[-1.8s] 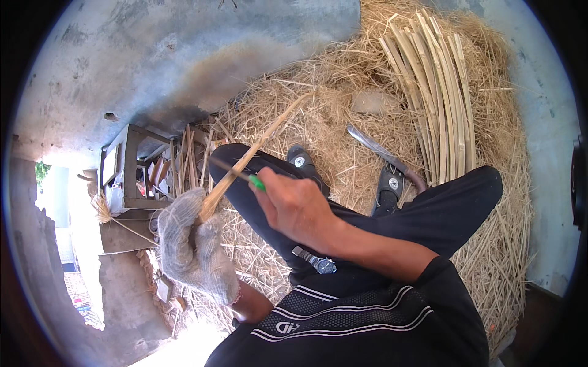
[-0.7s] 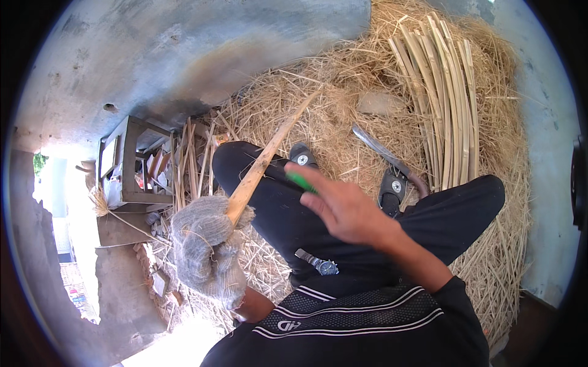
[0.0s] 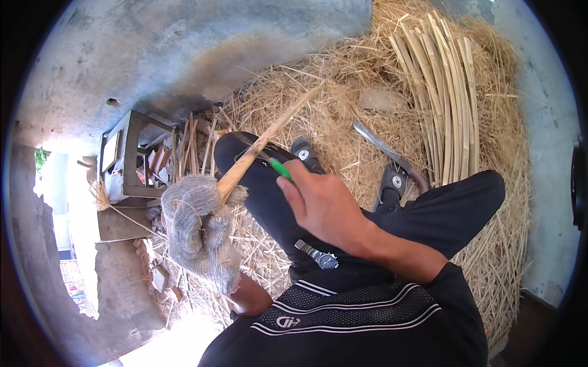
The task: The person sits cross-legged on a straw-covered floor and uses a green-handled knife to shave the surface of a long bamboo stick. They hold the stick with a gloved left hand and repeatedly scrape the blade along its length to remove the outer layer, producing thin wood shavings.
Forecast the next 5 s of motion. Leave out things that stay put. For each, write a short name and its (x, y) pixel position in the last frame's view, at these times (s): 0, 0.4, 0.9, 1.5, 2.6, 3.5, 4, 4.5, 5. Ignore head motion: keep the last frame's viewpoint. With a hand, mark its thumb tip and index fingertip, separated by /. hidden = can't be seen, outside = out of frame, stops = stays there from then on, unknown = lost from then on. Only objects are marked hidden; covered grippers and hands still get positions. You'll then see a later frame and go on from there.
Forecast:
long bamboo stick: (263, 141) (267, 134) (279, 124) (276, 137) (267, 133) (257, 130) (260, 128) (259, 132) (278, 136)
green-handled knife: (272, 161) (259, 156) (338, 134) (275, 178) (262, 158) (280, 138) (336, 119) (243, 162) (262, 139)
left hand: (228, 208)/(207, 186) (227, 202)/(205, 179) (218, 200)/(195, 171) (233, 212)/(212, 193) (207, 208)/(190, 189) (183, 194)/(173, 175) (189, 197)/(181, 176) (194, 181)/(187, 185) (199, 183)/(188, 176)
right hand: (282, 184)/(289, 173) (279, 172)/(286, 163) (332, 143)/(337, 141) (283, 211)/(295, 201) (277, 175)/(287, 171) (283, 150)/(293, 148) (336, 135)/(344, 133) (264, 190)/(273, 182) (275, 161)/(285, 157)

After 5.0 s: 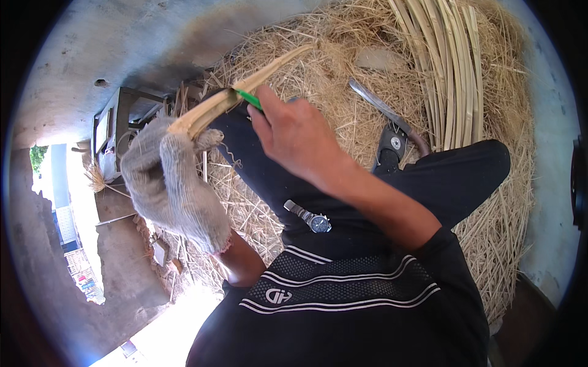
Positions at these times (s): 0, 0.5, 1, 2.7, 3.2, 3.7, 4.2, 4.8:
long bamboo stick: (250, 83) (243, 99) (249, 81) (229, 80) (240, 83) (249, 82) (243, 90) (246, 88)
green-handled knife: (240, 93) (261, 89) (277, 83) (222, 99) (283, 78) (348, 86) (245, 133) (236, 135)
left hand: (163, 140)/(157, 136) (184, 145)/(175, 135) (174, 146)/(166, 134) (139, 153)/(154, 129) (153, 159)/(167, 130) (163, 164)/(175, 133) (205, 155)/(176, 140) (208, 154)/(174, 134)
right hand: (254, 115)/(265, 110) (276, 110)/(287, 106) (280, 106)/(288, 102) (238, 118)/(249, 113) (278, 100)/(286, 97) (347, 95)/(352, 93) (257, 157)/(268, 148) (252, 152)/(267, 147)

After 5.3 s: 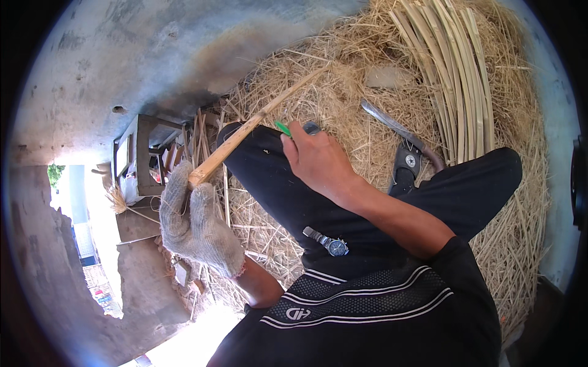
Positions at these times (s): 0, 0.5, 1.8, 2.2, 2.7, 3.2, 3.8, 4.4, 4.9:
long bamboo stick: (252, 124) (238, 126) (244, 135) (249, 130) (250, 127) (259, 135) (257, 142) (267, 133) (254, 141)
green-handled knife: (277, 124) (285, 115) (318, 123) (276, 132) (226, 154) (299, 116) (261, 138) (288, 124) (239, 138)
left hand: (207, 183)/(179, 172) (187, 181)/(171, 169) (201, 178)/(183, 163) (212, 180)/(193, 157) (202, 178)/(187, 163) (217, 177)/(200, 164) (219, 181)/(200, 168) (214, 179)/(203, 166) (208, 185)/(198, 173)
right hand: (280, 144)/(292, 139) (288, 134)/(298, 131) (326, 139)/(331, 132) (286, 159)/(289, 147) (252, 177)/(265, 167) (302, 137)/(313, 133) (273, 157)/(286, 150) (290, 146)/(301, 142) (268, 147)/(277, 138)

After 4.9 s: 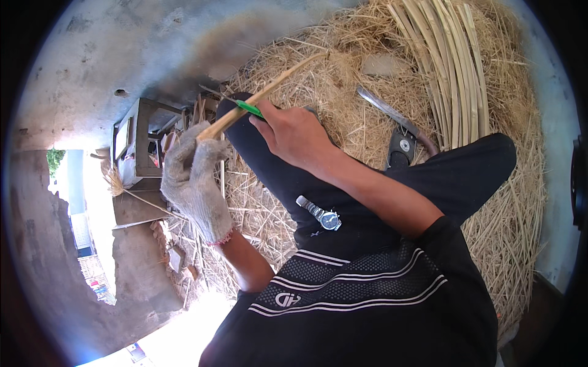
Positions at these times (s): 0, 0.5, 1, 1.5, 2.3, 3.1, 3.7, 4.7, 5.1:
long bamboo stick: (255, 98) (276, 90) (269, 88) (283, 87) (278, 77) (271, 77) (263, 77) (277, 82) (280, 73)
green-handled knife: (241, 104) (347, 96) (259, 107) (286, 100) (268, 104) (292, 87) (293, 83) (287, 86) (394, 112)
left hand: (208, 137)/(200, 126) (227, 136)/(215, 124) (234, 147)/(216, 126) (238, 151)/(234, 131) (230, 137)/(223, 115) (212, 135)/(204, 115) (204, 126)/(200, 107) (216, 104)/(240, 110) (202, 115)/(232, 118)
right hand: (268, 114)/(277, 106) (343, 104)/(350, 105) (271, 132)/(283, 125) (297, 122)/(308, 119) (279, 123)/(290, 120) (291, 104)/(302, 102) (294, 98)/(305, 96) (298, 95)/(306, 94) (391, 117)/(396, 117)

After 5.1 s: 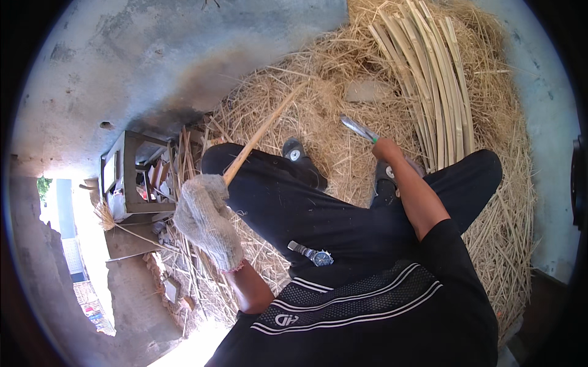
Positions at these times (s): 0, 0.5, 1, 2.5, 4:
long bamboo stick: (260, 134) (259, 146) (262, 141) (254, 135) (248, 131)
green-handled knife: (374, 139) (254, 165) (249, 179) (284, 118) (250, 169)
left hand: (188, 185)/(218, 183) (199, 173)/(217, 172) (198, 177)/(217, 175) (178, 166)/(212, 180) (182, 174)/(208, 177)
right hand: (372, 146)/(377, 144) (260, 179)/(270, 176) (261, 193)/(271, 190) (293, 129)/(297, 127) (261, 178)/(269, 172)

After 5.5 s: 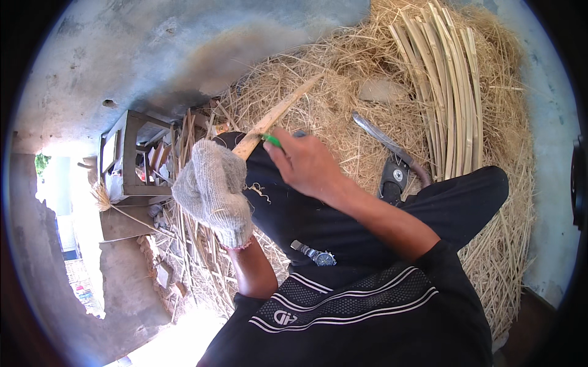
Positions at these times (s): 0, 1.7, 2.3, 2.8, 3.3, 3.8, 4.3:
long bamboo stick: (270, 119) (274, 111) (281, 113) (273, 119) (264, 123) stops
green-handled knife: (265, 137) (313, 105) (285, 139) (294, 114) (260, 135) (285, 131) (255, 139)
left hand: (197, 145)/(230, 160) (189, 158)/(217, 163) (198, 149)/(227, 163) (195, 131)/(200, 123) (194, 142)/(181, 134) (194, 145)/(193, 136) (164, 141)/(189, 168)
right hand: (277, 142)/(284, 139) (314, 115)/(314, 115) (285, 147)/(295, 148) (290, 127)/(297, 126) (271, 142)/(276, 133) (283, 139)/(293, 138) (266, 144)/(274, 140)

